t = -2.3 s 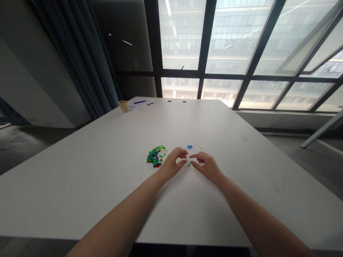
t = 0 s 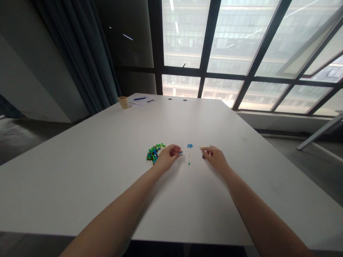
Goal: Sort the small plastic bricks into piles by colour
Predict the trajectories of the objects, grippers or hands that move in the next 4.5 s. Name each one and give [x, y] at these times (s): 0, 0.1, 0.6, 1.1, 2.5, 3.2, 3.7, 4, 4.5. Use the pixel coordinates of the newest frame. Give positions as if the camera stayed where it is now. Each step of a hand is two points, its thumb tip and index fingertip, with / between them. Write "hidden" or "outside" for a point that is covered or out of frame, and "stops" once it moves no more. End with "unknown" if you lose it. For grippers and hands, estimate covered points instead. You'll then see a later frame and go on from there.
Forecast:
small blue brick: [181, 154] [185, 155] [188, 158] [192, 146] hidden hidden hidden hidden hidden
small blue brick: hidden hidden hidden hidden hidden [188, 158] [196, 148] [191, 148] [192, 148]
left hand: [180, 155]/[180, 150] [186, 157]/[184, 151] [189, 158]/[186, 155] [167, 152]/[169, 152] [173, 154]/[173, 155] [187, 158]/[187, 159] [170, 157]/[171, 156] [164, 157]/[167, 159] [165, 157]/[168, 159]
right hand: [204, 152]/[200, 150] [200, 154]/[196, 152] [191, 160]/[189, 159] [198, 153]/[196, 152] [210, 150]/[208, 149] [192, 159]/[190, 156] [199, 149]/[197, 150] [195, 148]/[194, 149] [207, 149]/[206, 151]

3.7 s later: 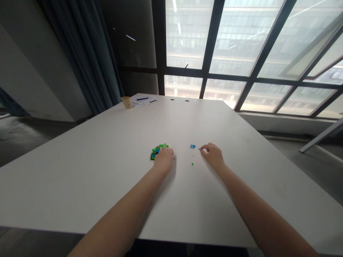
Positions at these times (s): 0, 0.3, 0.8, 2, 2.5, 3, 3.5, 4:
small brown brick: hidden hidden hidden [196, 161] [211, 156] stops
left hand: [173, 157]/[174, 156] [168, 157]/[170, 159] [168, 157]/[171, 159] [194, 161]/[192, 156] [173, 155]/[174, 155] [167, 153]/[168, 153] [182, 156]/[186, 157] [194, 162]/[194, 163]
right hand: [202, 150]/[200, 150] [198, 148]/[197, 149] [210, 150]/[209, 151] [197, 163]/[196, 162] [214, 157]/[213, 157] [214, 158]/[212, 158] [211, 154]/[208, 155] [198, 163]/[195, 162]

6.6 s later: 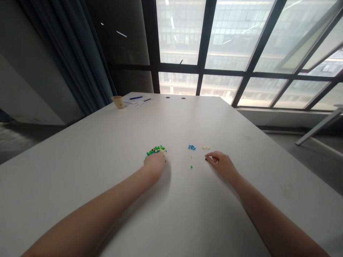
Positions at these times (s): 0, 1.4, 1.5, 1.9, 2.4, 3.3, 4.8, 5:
small blue brick: hidden hidden hidden hidden hidden [196, 173] [193, 148] [193, 148]
right hand: [209, 158]/[205, 158] [214, 157]/[212, 156] [216, 157]/[215, 156] [215, 157]/[213, 157] [215, 156]/[211, 157] [201, 169]/[195, 170] [198, 148]/[196, 149] [202, 152]/[199, 152]

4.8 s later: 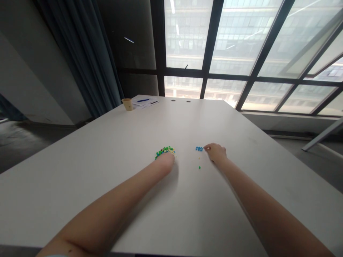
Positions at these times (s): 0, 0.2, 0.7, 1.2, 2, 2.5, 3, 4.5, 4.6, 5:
small red brick: hidden hidden hidden hidden hidden hidden hidden [192, 166] [196, 166] [200, 165]
small brown brick: hidden hidden hidden [207, 165] [205, 163] [219, 158] [218, 160] hidden hidden hidden
left hand: [178, 168]/[178, 167] [173, 168]/[175, 169] [173, 165]/[175, 166] [208, 167]/[205, 163] [207, 166]/[205, 163] [167, 170]/[170, 168] [174, 166]/[173, 168] [194, 162]/[196, 164] [199, 162]/[201, 163] [202, 164]/[202, 163]
right hand: [206, 148]/[204, 149] [211, 152]/[208, 152] [215, 156]/[210, 155] [212, 158]/[208, 159] [208, 164]/[205, 163] [221, 157]/[218, 157] [222, 158]/[217, 157] [220, 158]/[214, 158] [219, 159]/[212, 158] [215, 160]/[209, 159]

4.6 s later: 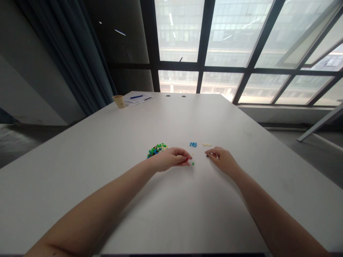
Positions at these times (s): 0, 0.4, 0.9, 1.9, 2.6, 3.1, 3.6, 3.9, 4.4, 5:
small red brick: [188, 163] [192, 161] [192, 160] [202, 156] [196, 159] [195, 159] [211, 155] [213, 164] stops
left hand: [189, 159]/[190, 160] [193, 161]/[193, 160] [194, 158]/[194, 154] [185, 159]/[189, 158] [195, 159]/[198, 162] [195, 160]/[196, 160] [187, 156]/[189, 155] [168, 154]/[169, 154] [167, 163]/[172, 162] [197, 160]/[195, 158]
right hand: [211, 155]/[205, 154] [207, 156]/[201, 155] [206, 153]/[200, 153] [205, 158]/[201, 155] [199, 159]/[194, 159] [208, 155]/[201, 150] [213, 154]/[210, 155] [215, 164]/[214, 165] [215, 159]/[213, 160] [207, 155]/[202, 155]

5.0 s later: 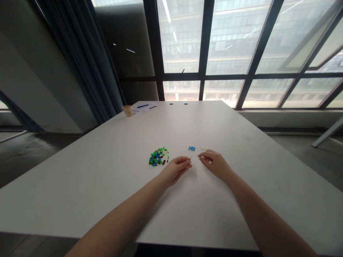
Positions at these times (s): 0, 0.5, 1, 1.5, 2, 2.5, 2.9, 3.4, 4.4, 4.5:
small cream brick: [190, 161] [190, 164] [208, 150] [207, 150] hidden hidden hidden hidden hidden hidden
left hand: [191, 162]/[190, 160] [191, 167]/[189, 165] [169, 159]/[171, 157] [167, 160]/[168, 159] [168, 161]/[170, 160] [168, 159]/[172, 159] [168, 158]/[173, 158] [174, 158]/[176, 161] [187, 166]/[184, 164] [189, 167]/[185, 165]
right hand: [201, 157]/[198, 158] [191, 165]/[189, 165] [210, 150]/[209, 152] [212, 154]/[208, 154] [210, 154]/[206, 152] [211, 154]/[206, 152] [210, 154]/[206, 151] [215, 152]/[210, 149] [189, 166]/[187, 164] [189, 165]/[187, 164]

